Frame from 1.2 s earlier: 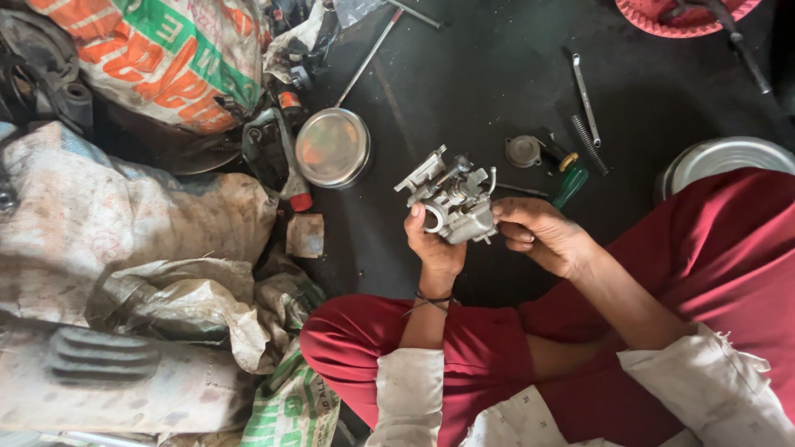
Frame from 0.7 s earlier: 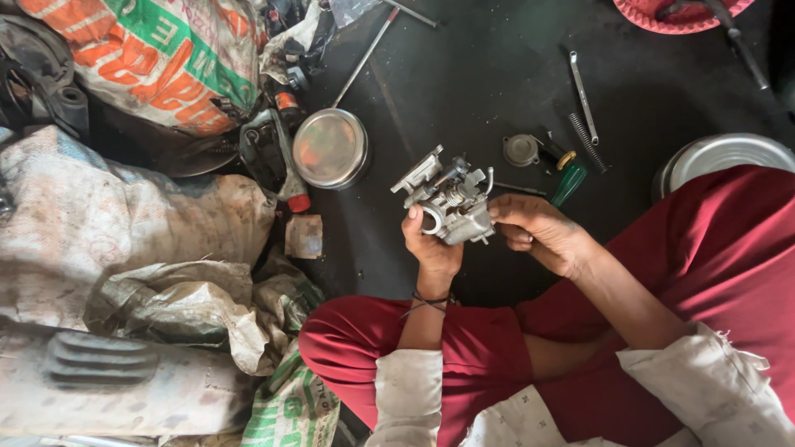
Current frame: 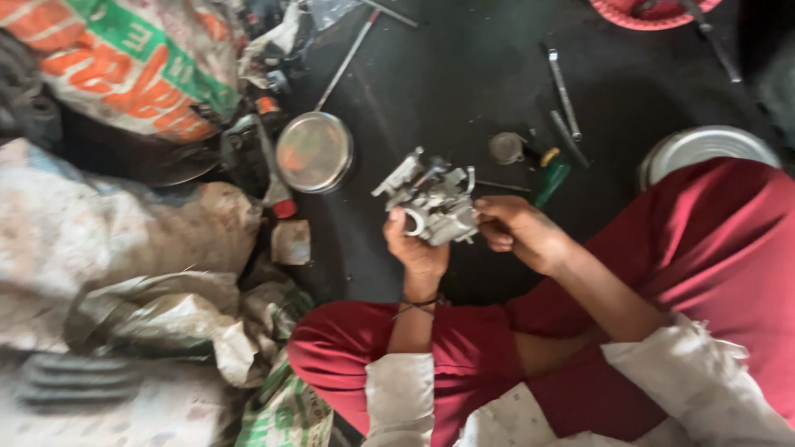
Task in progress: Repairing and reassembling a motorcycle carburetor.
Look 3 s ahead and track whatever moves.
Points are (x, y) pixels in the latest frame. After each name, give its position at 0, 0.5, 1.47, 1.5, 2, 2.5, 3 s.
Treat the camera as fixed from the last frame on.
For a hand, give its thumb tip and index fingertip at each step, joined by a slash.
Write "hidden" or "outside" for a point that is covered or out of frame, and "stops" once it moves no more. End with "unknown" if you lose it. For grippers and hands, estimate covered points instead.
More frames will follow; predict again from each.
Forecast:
silver metal carburetor: (431, 204) (426, 202) (425, 204) (423, 205) (412, 208) stops
left hand: (392, 212)/(414, 185) (387, 213)/(407, 181) (380, 218)/(400, 183) (381, 218)/(401, 183) (365, 220)/(390, 184) (373, 221)/(393, 185) (372, 218)/(396, 183)
right hand: (481, 205)/(482, 222) (482, 198)/(477, 214) (478, 200)/(475, 220) (477, 202)/(476, 221) (470, 218)/(463, 213) (466, 212)/(464, 216) (478, 198)/(466, 219)

